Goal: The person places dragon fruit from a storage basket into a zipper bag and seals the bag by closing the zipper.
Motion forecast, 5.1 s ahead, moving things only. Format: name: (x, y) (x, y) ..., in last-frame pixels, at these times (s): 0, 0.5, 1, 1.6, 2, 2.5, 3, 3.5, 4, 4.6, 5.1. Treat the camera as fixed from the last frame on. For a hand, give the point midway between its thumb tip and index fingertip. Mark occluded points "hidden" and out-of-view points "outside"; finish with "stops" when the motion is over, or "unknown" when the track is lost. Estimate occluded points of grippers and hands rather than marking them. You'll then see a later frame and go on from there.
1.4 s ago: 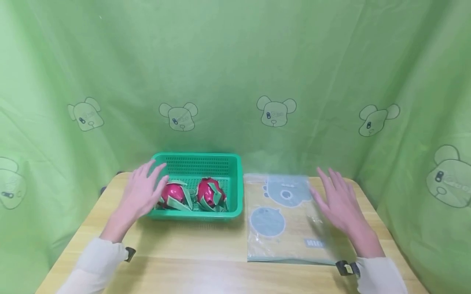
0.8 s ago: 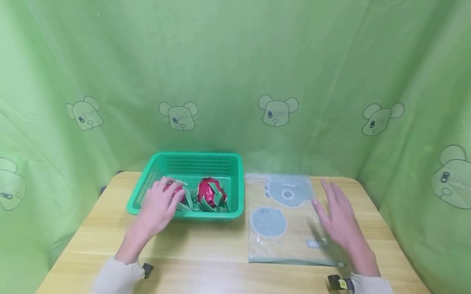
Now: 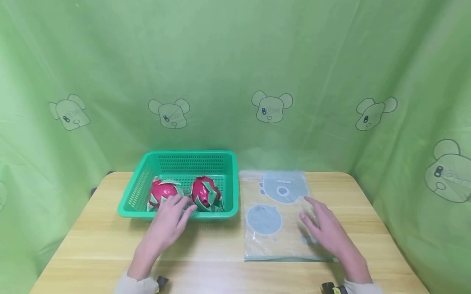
translucent zipper bag with blue bear print: (282, 215) (282, 215) (282, 215) (282, 215) (283, 214) (283, 214) (283, 214) (283, 214) (284, 214) (288, 212) (292, 208)
left hand: (208, 206) (215, 214) stops
right hand: (313, 204) (312, 216) (307, 228) (301, 243) (301, 241) (303, 241) (306, 246) (302, 235) (305, 225) (314, 213) (324, 198)

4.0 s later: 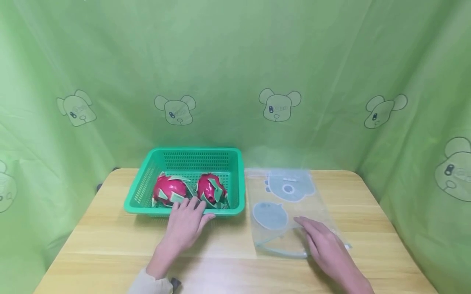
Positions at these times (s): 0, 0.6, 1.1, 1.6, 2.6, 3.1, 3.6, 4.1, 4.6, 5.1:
translucent zipper bag with blue bear print: (290, 212) (294, 211) (299, 206) (307, 203) (317, 202) (322, 203) (325, 203) (325, 205) (324, 205) (318, 206)
left hand: (222, 210) (222, 210) (222, 210) (222, 210) (222, 211) (223, 211) (223, 211) (228, 211) (274, 223) (302, 211)
right hand: (311, 223) (321, 212) (331, 196) (345, 183) (360, 179) (368, 180) (370, 181) (371, 181) (372, 181) (365, 182)

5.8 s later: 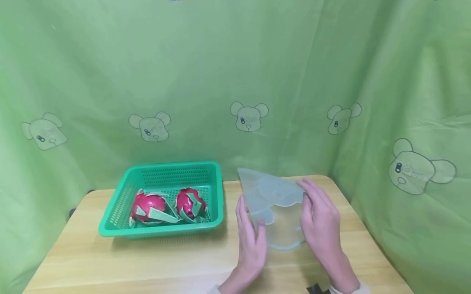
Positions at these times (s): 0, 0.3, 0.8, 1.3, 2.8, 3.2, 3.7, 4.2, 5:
translucent zipper bag with blue bear print: (276, 207) (273, 208) (275, 210) (284, 208) (281, 203) (287, 204) stops
left hand: (262, 206) (256, 199) (256, 194) (260, 199) (260, 195) (263, 199) (265, 200) (245, 193) (217, 194)
right hand: (313, 187) (304, 193) (290, 198) (302, 175) (304, 169) (305, 166) stops

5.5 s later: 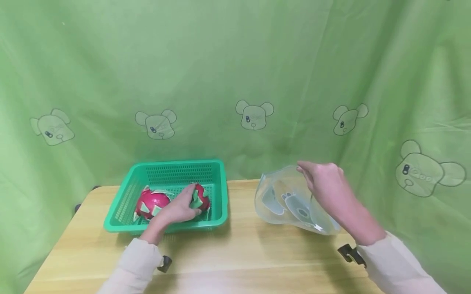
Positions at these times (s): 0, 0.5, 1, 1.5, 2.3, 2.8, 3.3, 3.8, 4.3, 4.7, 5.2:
pink dragon fruit: (196, 199) (197, 199) (198, 199) (200, 196) (201, 193) (201, 187) (206, 178) (210, 175) (221, 179) (236, 184) (257, 196)
left hand: (210, 195) (208, 195) (210, 194) (213, 191) (211, 190) (208, 183) (209, 178) (207, 177) (216, 181) (230, 186) (249, 192)

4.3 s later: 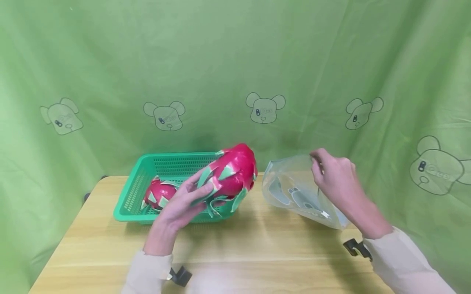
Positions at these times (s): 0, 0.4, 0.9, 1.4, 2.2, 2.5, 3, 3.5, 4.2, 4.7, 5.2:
translucent zipper bag with blue bear print: (300, 192) (302, 192) (306, 195) (306, 197) (303, 205) (304, 207) (297, 210) (294, 205) (302, 205) stops
pink dragon fruit: (233, 173) (249, 178) (270, 190) (276, 197) (279, 201) (282, 203) (276, 199) (276, 201) (281, 206) (281, 204) (281, 208)
left hand: (227, 175) (241, 180) (260, 186) (270, 192) (280, 193) (285, 194) (280, 190) (280, 195) (286, 203) (285, 202) (287, 206)
right hand: (322, 158) (323, 159) (321, 161) (318, 164) (308, 173) (305, 176) (306, 187) (312, 191) (306, 204) (307, 206) (309, 201)

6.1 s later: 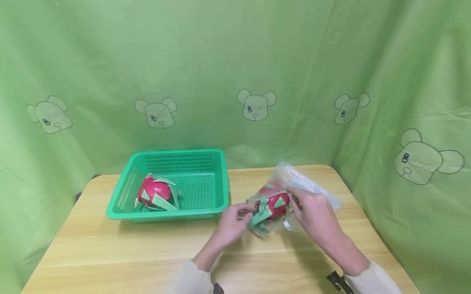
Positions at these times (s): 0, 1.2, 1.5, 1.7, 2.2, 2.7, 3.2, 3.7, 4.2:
translucent zipper bag with blue bear print: (291, 197) (288, 198) (287, 200) (288, 200) (290, 200) (288, 199) (287, 187) stops
pink dragon fruit: (272, 203) (276, 205) (282, 204) (282, 205) (280, 206) (279, 205) (280, 197) (276, 202) (275, 202)
left hand: (265, 211) (267, 208) (270, 203) (270, 200) (269, 190) (271, 185) (271, 168) (272, 155) (273, 152)
right hand: (301, 193) (310, 189) (317, 182) (319, 180) (319, 175) (319, 169) (327, 154) (332, 149) (330, 161)

